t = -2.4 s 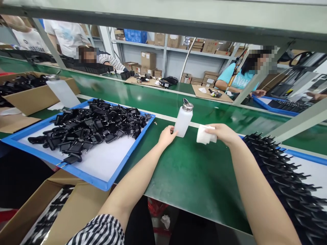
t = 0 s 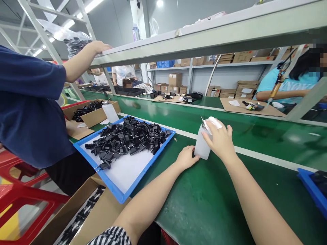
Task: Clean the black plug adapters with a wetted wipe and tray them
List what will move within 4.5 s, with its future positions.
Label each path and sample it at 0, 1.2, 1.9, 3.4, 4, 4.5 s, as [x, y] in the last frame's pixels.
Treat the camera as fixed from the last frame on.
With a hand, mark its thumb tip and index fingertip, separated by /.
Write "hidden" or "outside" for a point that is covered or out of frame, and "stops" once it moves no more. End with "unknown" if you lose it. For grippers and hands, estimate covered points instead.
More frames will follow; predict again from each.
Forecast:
left hand: [199, 157]/[197, 150] [199, 158]/[198, 149] [199, 158]/[198, 150] [198, 155]/[198, 150] [199, 156]/[199, 151] [221, 129]/[213, 121]
right hand: [204, 131]/[204, 121] [208, 130]/[206, 121] [220, 122]/[213, 118] [217, 122]/[212, 117] [216, 125]/[212, 119] [219, 122]/[213, 119]

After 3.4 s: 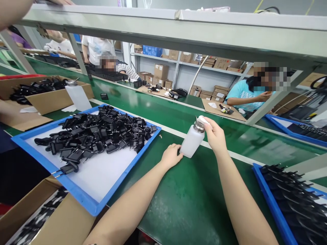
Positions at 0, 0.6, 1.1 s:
left hand: [182, 153]/[182, 148] [182, 154]/[183, 148] [208, 131]/[200, 122]

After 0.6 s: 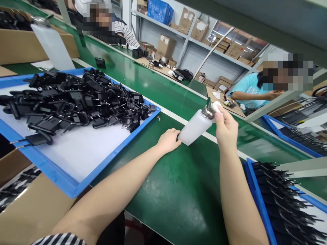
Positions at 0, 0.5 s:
left hand: [180, 140]/[181, 134] [219, 118]/[211, 107]

